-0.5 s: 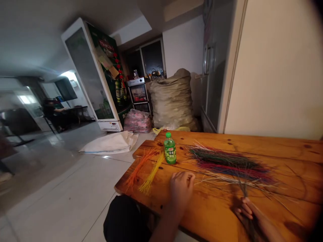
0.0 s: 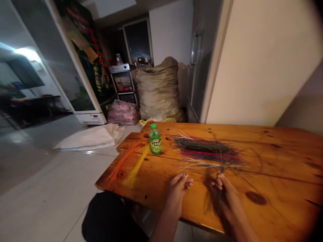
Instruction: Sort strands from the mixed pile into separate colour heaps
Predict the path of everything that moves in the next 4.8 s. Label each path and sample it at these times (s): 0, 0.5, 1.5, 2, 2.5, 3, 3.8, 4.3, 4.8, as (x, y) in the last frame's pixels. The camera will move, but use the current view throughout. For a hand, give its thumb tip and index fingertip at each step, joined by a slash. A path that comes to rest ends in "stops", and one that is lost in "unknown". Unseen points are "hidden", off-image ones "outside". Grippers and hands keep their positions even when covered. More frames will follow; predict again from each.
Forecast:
bundle of dark grey strands: (214, 180) (207, 179) (202, 182) (199, 183) (204, 180) (225, 178) stops
left hand: (188, 175)/(188, 178) (192, 182)/(192, 182) (199, 187)/(199, 191) (199, 186)/(198, 191) (197, 186)/(197, 190) (193, 183)/(190, 174) (200, 194)/(198, 181) (197, 191)/(198, 179) (192, 190)/(194, 182)

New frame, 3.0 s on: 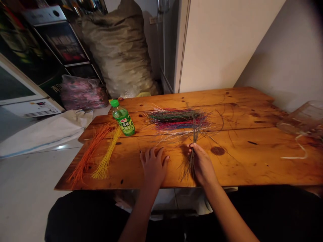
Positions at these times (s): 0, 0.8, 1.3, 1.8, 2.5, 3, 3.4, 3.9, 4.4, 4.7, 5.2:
bundle of dark grey strands: (194, 146) (193, 145) (194, 146) (194, 146) (195, 146) (194, 146) (195, 146) (214, 143) (220, 144) (205, 145) (168, 157)
left hand: (167, 157)/(164, 149) (173, 165)/(171, 153) (170, 164)/(170, 152) (166, 164)/(168, 155) (176, 170)/(172, 158) (170, 166)/(163, 153) (180, 187)/(176, 167) (194, 187)/(200, 178) (198, 187)/(202, 188) (162, 159)/(161, 160) (163, 159)/(163, 161)
right hand: (193, 145)/(190, 145) (193, 145)/(190, 145) (193, 145)/(190, 146) (193, 145)/(191, 145) (194, 145)/(191, 145) (193, 145)/(191, 146) (194, 145)/(192, 145) (215, 139)/(217, 141) (222, 139)/(224, 141) (204, 141)/(205, 142) (170, 160)/(166, 164)

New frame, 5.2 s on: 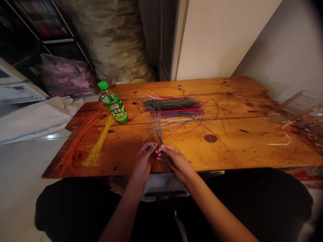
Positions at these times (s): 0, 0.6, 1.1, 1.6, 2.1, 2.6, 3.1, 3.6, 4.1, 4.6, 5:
bundle of dark grey strands: (161, 145) (161, 146) (159, 146) (173, 139) (182, 135) (190, 132) (193, 132) stops
left hand: (156, 146)/(156, 148) (156, 146)/(156, 147) (158, 146)/(156, 146) (159, 144)/(156, 136) (164, 141)/(162, 133) (164, 146)/(164, 138) (165, 147)/(165, 137) (166, 148)/(166, 139) (154, 147)/(155, 136) (180, 171)/(170, 152) (184, 174)/(188, 165)
right hand: (163, 147)/(159, 151) (161, 148)/(158, 152) (161, 149)/(158, 155) (173, 140)/(171, 145) (182, 135)/(180, 138) (189, 133)/(187, 134) (192, 131)/(191, 133) stops

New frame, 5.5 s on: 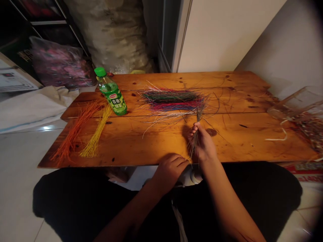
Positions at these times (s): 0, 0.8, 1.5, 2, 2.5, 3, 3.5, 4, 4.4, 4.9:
bundle of dark grey strands: (197, 124) (201, 125) (218, 125) (201, 125) (179, 129) (175, 130) (173, 131) (172, 132) (166, 137) (163, 139)
left hand: (186, 167)/(190, 163) (186, 166)/(190, 163) (187, 163)/(187, 163) (152, 136)/(151, 137) (169, 146)/(169, 147) (170, 148)/(172, 148) (170, 149)/(172, 147) (173, 149)/(173, 150) (161, 141)/(159, 139) (159, 141)/(158, 141)
right hand: (196, 122)/(197, 125) (200, 120)/(201, 124) (218, 118)/(222, 122) (200, 121)/(202, 125) (179, 130)/(175, 133) (175, 131)/(171, 134) (174, 133)/(169, 137) (173, 133)/(170, 138) (167, 137)/(166, 146) (164, 139)/(164, 149)

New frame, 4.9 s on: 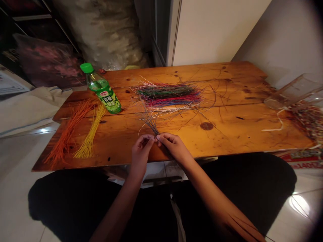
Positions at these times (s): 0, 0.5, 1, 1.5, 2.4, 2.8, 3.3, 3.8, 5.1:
bundle of dark grey strands: (158, 136) (156, 137) (181, 119) (179, 99) (182, 111) (183, 112) (157, 130) (156, 137) (159, 131)
left hand: (154, 138)/(153, 139) (153, 138)/(152, 140) (154, 127)/(154, 125) (154, 129)/(155, 127) (131, 119)/(132, 120) (120, 119)/(119, 120) (140, 122)/(139, 124) (140, 124)/(139, 124) (151, 127)/(148, 129)
right hand: (158, 136)/(159, 146) (156, 138)/(158, 148) (181, 120)/(177, 127) (180, 100)/(177, 111) (182, 113)/(179, 118) (183, 112)/(180, 116) (158, 130)/(157, 138) (155, 135)/(155, 142) (159, 130)/(158, 139)

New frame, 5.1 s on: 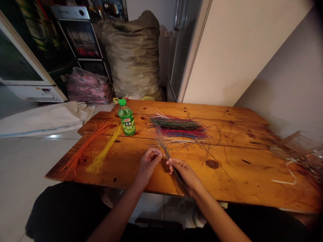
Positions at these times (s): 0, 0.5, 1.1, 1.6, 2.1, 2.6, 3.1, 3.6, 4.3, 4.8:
bundle of dark grey strands: (169, 160) (169, 161) (169, 163) (170, 160) (166, 164) stops
left hand: (163, 155)/(159, 155) (163, 155)/(160, 155) (163, 157)/(161, 156) (166, 158)/(167, 154) (168, 164)/(171, 166) (162, 156)/(164, 156) stops
right hand: (170, 159)/(167, 167) (170, 161)/(167, 169) (169, 163)/(167, 168) (171, 161)/(170, 168) (167, 168)/(166, 174) (179, 152)/(176, 150) (174, 151)/(172, 151) (173, 152)/(171, 153) (198, 138)/(196, 138) (200, 136)/(199, 138)

